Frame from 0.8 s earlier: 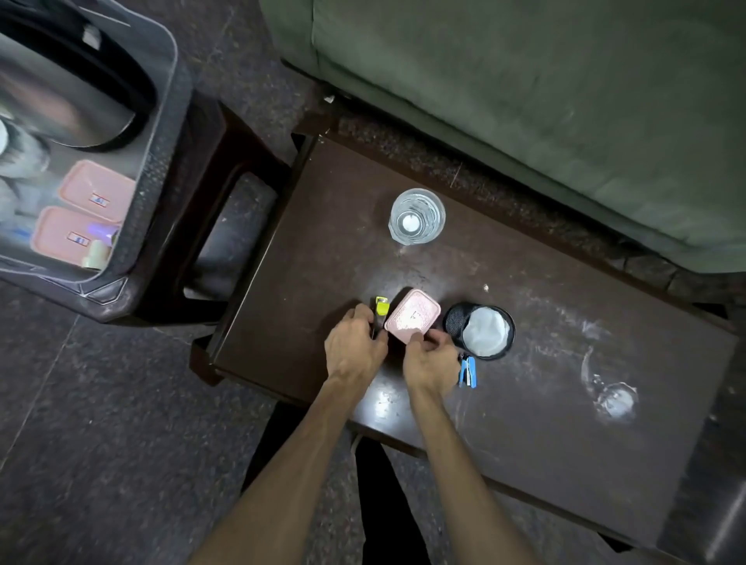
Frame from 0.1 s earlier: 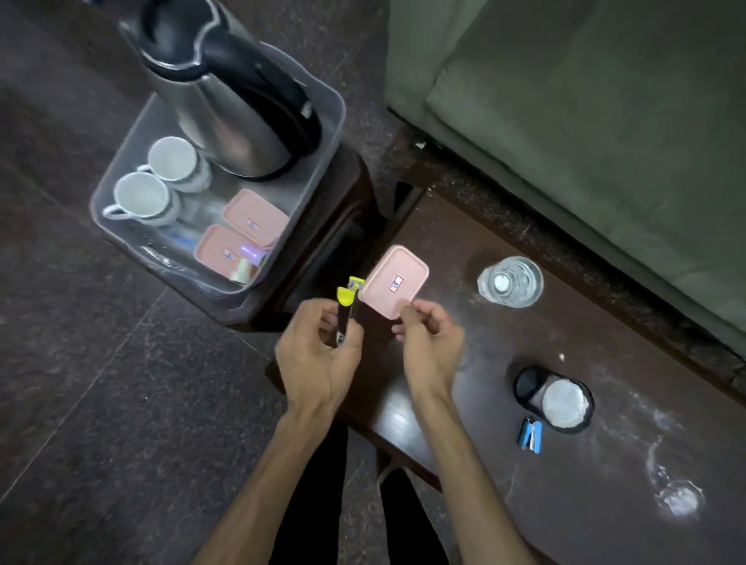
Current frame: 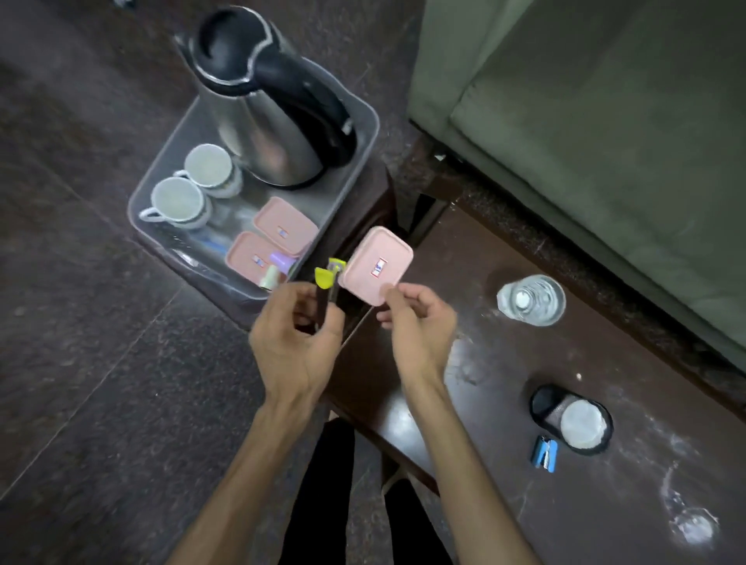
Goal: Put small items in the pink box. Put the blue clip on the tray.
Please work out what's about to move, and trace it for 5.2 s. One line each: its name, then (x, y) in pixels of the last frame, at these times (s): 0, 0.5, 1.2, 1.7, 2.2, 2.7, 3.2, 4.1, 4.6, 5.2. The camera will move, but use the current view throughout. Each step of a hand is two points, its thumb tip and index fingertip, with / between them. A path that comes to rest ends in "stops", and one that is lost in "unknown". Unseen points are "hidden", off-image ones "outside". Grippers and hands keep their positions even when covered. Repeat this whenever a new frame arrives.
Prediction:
small pink lidded box: (377, 266) (223, 204) (226, 216) stops
metal tool with yellow tips: (326, 292) (166, 191) (240, 220) (244, 229) stops
small blue stapler-like clip: (544, 453) (544, 453) (544, 453) (544, 453) (544, 453) (546, 455) (507, 433) (254, 241) (259, 253) (259, 253)
left hand: (328, 305)/(319, 295) (160, 212)/(153, 199) (232, 230)/(224, 222) (243, 247)/(236, 233) (359, 327)/(361, 319) (515, 460)/(520, 455) (506, 433)/(502, 423) (240, 244)/(238, 231) (306, 273)/(310, 256) (550, 342)/(548, 262)
right hand: (386, 290)/(387, 294) (217, 219)/(222, 231) (244, 233)/(244, 240) (296, 257)/(300, 264) (411, 343)/(414, 349) (547, 477)/(566, 471) (501, 446)/(514, 438) (242, 249)/(255, 229) (342, 304)/(340, 294) (534, 410)/(607, 396)

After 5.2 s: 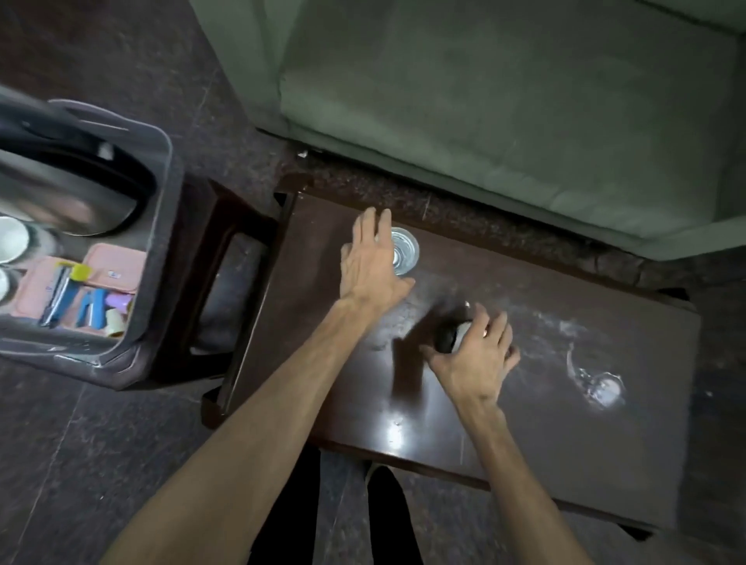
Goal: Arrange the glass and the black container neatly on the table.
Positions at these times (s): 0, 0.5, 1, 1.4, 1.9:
clear drinking glass: (400, 252) (396, 252) (390, 293) (384, 320) (385, 326)
black mesh container: (459, 335) (454, 335) (439, 327) (433, 334) (436, 339)
left hand: (411, 284)/(381, 214) (415, 279)/(383, 230) (410, 321)/(379, 278) (401, 347)/(372, 304) (398, 358)/(369, 301)
right hand: (423, 350)/(479, 312) (435, 355)/(475, 313) (423, 354)/(457, 308) (417, 361)/(450, 316) (418, 356)/(466, 311)

